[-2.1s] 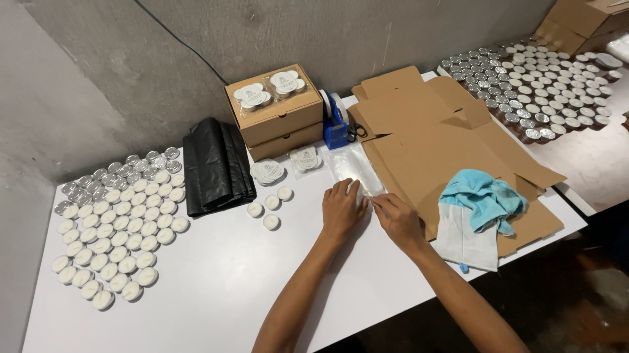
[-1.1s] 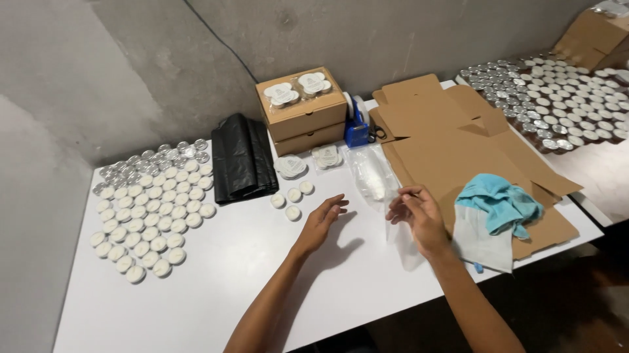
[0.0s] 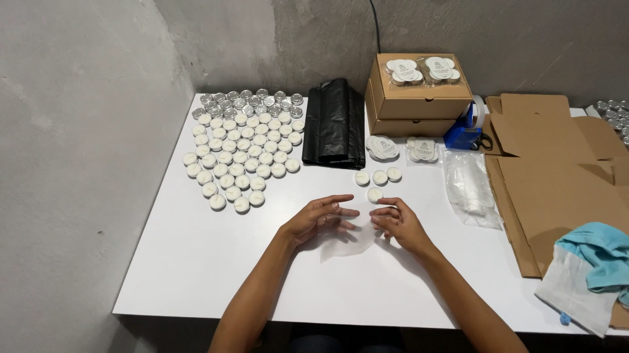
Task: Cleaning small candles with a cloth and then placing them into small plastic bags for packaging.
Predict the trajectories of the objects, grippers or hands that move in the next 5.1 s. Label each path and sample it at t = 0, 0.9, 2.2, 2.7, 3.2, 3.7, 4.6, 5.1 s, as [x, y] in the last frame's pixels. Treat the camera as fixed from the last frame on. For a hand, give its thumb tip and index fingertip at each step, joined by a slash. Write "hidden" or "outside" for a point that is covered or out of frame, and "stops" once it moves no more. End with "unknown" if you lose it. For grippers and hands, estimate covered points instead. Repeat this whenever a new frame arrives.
small clear plastic bag: [348, 233] [352, 206] [354, 205] [354, 205] [358, 214] [368, 217] stops
white tealight candle: [374, 195] [374, 195] [391, 193] [389, 196] [379, 207] [366, 212] [355, 205] [352, 206]
left hand: [338, 205]/[353, 197] [345, 202]/[350, 190] [342, 199]/[345, 197] [339, 199]/[345, 194] [344, 204]/[350, 194] [357, 224]/[360, 205] [354, 214]/[359, 209] [357, 217]/[358, 207]
right hand: [372, 220]/[378, 202] [379, 205]/[387, 201] [388, 200]/[397, 187] [387, 206]/[394, 189] [380, 218]/[381, 198] [377, 221]/[376, 205] [379, 224]/[366, 210] [382, 225]/[364, 209]

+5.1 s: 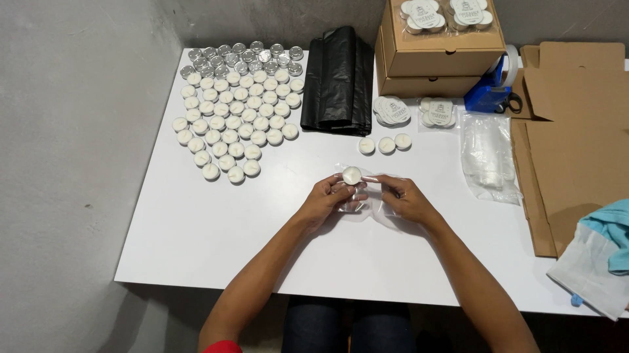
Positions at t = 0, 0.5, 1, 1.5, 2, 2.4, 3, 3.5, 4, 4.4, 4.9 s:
white tealight candle: [352, 176] [346, 172] [341, 167] [340, 167] [343, 170] [353, 178] stops
white tealight candle: [402, 141] [402, 141] [402, 141] [409, 157] [382, 176] [369, 189] [363, 199] [357, 201] stops
left hand: [355, 189]/[358, 177] [349, 183]/[352, 172] [347, 182]/[348, 168] [344, 180]/[347, 168] [344, 182]/[347, 170] [348, 188]/[357, 178] [347, 185]/[357, 176] [346, 188]/[356, 176] [347, 190]/[356, 178] [347, 186]/[355, 176] [350, 184]/[358, 173]
right hand: [383, 196]/[365, 179] [384, 186]/[376, 176] [410, 159]/[411, 148] [407, 166]/[416, 152] [384, 188]/[382, 165] [379, 201]/[371, 178] [379, 200]/[377, 195] [384, 195]/[372, 197] [387, 196]/[373, 199] [388, 190]/[381, 195] [389, 192]/[366, 178]

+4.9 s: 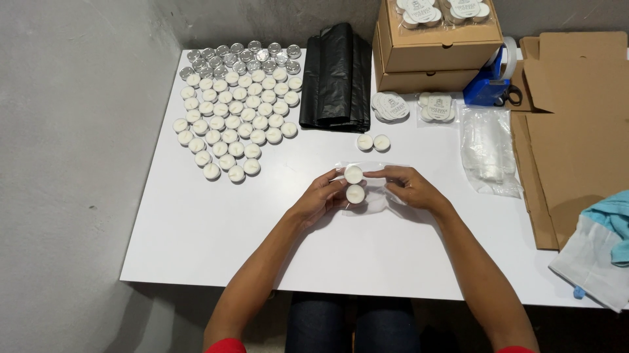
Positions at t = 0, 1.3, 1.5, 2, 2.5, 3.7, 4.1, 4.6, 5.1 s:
small clear plastic bag: [371, 187] [362, 175] [357, 171] [365, 179] [365, 178] [364, 175] [358, 168] stops
white tealight candle: [353, 174] [341, 166] [333, 161] [347, 171] [347, 171] [347, 168] [341, 163] stops
white tealight candle: [355, 194] [341, 184] [335, 179] [348, 190] [348, 189] [342, 185] [336, 181] stops
white tealight candle: [381, 142] [400, 147] [391, 161] [372, 177] [365, 183] [360, 185] [354, 178] stops
white tealight candle: [365, 142] [365, 142] [365, 142] [365, 142] [365, 142] [365, 142] [365, 142] [364, 143] [391, 149]
left hand: [348, 180]/[356, 169] [334, 176]/[336, 164] [327, 172]/[328, 160] [341, 182]/[345, 169] [341, 181]/[345, 167] [335, 173]/[343, 158] [329, 168]/[335, 154] stops
right hand: [388, 187]/[364, 174] [400, 157]/[406, 143] [392, 173]/[395, 154] [381, 187]/[373, 165] [380, 185]/[375, 177] [408, 155]/[400, 155] [376, 160]/[380, 130] [361, 156]/[368, 137] [388, 162]/[394, 139]

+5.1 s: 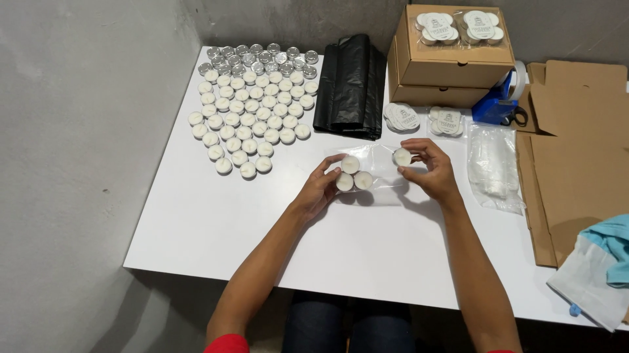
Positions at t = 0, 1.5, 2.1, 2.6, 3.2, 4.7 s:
small clear plastic bag: [368, 171] [374, 178] [371, 172] [384, 172] stops
white tealight candle: [350, 165] [354, 170] [348, 173] [373, 189] stops
white tealight candle: [344, 181] [355, 189] [357, 188] [390, 192] stops
white tealight candle: [363, 180] [373, 186] [374, 181] [396, 181] [395, 171] [394, 172]
white tealight candle: [402, 157] [372, 169] [366, 164] [378, 178] [377, 170] [376, 171]
left hand: [338, 169]/[345, 155] [350, 181]/[353, 168] [350, 177]/[355, 168] [361, 173]/[366, 159] [370, 156]/[378, 154] [372, 159]/[382, 153]
right hand: [399, 170]/[406, 148] [387, 175]/[384, 164] [436, 158]/[397, 149] [399, 162]/[407, 137] [399, 161]/[396, 157] [428, 120]/[435, 117]

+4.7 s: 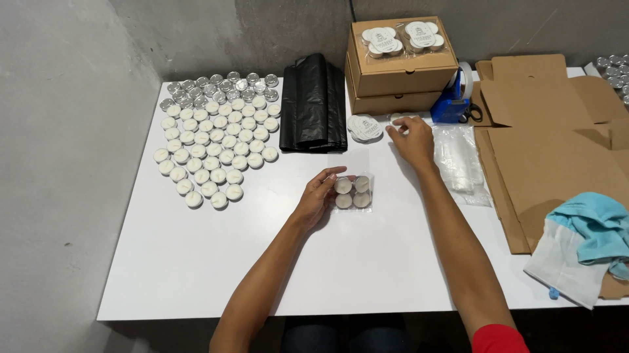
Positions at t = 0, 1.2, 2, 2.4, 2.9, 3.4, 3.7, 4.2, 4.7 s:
white printed paper label: [365, 127] [359, 133] [350, 159] [346, 172] [349, 182] [352, 186] stops
left hand: [337, 174]/[347, 166] [342, 181]/[346, 168] [337, 190]/[341, 171] stops
right hand: [389, 128]/[395, 124] [367, 132]/[358, 115] [358, 143]/[345, 140] [357, 157]/[346, 153] [349, 160]/[352, 165] [341, 163]/[355, 174] [341, 167]/[356, 181] [344, 162]/[351, 173] [341, 168]/[353, 179]

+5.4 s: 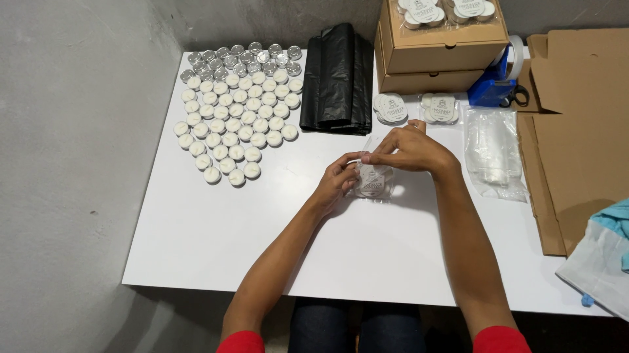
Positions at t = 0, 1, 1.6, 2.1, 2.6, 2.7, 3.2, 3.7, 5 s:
small clear plastic bag: [374, 174] [373, 175] [374, 172] [376, 172] [381, 174] [381, 175] [383, 179] [386, 179] [383, 172]
left hand: [357, 174]/[366, 156] [359, 173]/[366, 156] [358, 170]/[371, 155] [357, 169]/[371, 157] [367, 169]/[382, 161] [366, 170]/[381, 162] [366, 171]/[381, 163] [367, 171]/[381, 164] [364, 170]/[364, 159]
right hand: [361, 161]/[372, 168] [363, 165]/[380, 169] [396, 134]/[404, 116] [389, 161]/[387, 159] [400, 158]/[404, 156] [400, 160]/[406, 159] [408, 161]/[414, 158] [425, 156]/[425, 142] [397, 166]/[395, 161]

